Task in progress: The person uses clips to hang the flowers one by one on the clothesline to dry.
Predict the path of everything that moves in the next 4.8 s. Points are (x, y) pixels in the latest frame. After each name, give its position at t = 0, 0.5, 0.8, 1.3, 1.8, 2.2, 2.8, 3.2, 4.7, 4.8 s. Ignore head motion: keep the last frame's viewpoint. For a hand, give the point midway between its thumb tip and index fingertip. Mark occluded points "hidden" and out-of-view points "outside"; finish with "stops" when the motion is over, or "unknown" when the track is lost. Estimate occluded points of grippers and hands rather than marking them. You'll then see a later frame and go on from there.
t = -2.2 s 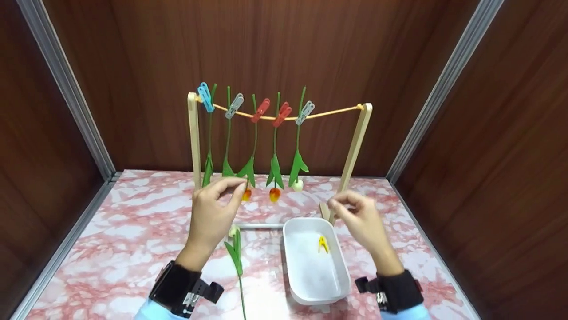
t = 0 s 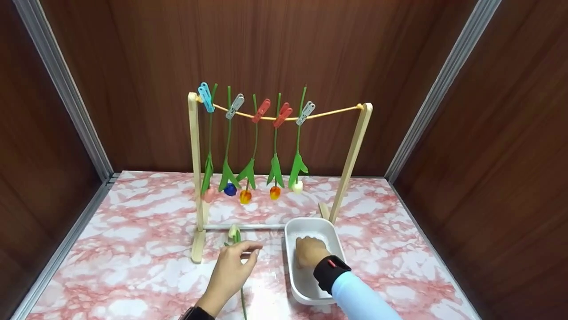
yellow clothespin: hidden hidden (295, 245) (296, 213) (283, 229) (279, 229) (280, 228) (281, 227) (296, 228) (297, 230)
left hand: (265, 245) (267, 246) (267, 244) (274, 231) (287, 228) (284, 230) (287, 233) (289, 231) (246, 284) (246, 283)
right hand: (306, 255) (306, 255) (302, 244) (298, 210) (288, 225) (283, 221) (280, 224) (281, 225) (300, 212) (302, 213)

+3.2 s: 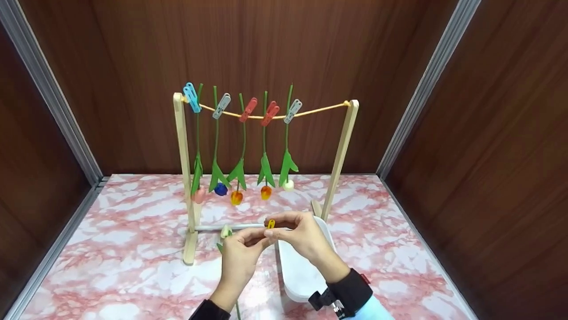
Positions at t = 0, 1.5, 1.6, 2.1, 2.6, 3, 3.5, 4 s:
yellow clothespin: (271, 225) (286, 226) (287, 228) (289, 234) (289, 239) (294, 237) (313, 206) (330, 157)
white artificial tulip with green stem: (233, 266) (233, 266) (233, 266) (233, 264) (236, 265) (237, 268) (251, 238) (292, 181)
left hand: (279, 230) (239, 284) (239, 283) (242, 281) (246, 283) (253, 279) (272, 232) (296, 172)
right hand: (271, 223) (290, 210) (292, 211) (293, 217) (293, 223) (297, 221) (320, 191) (337, 140)

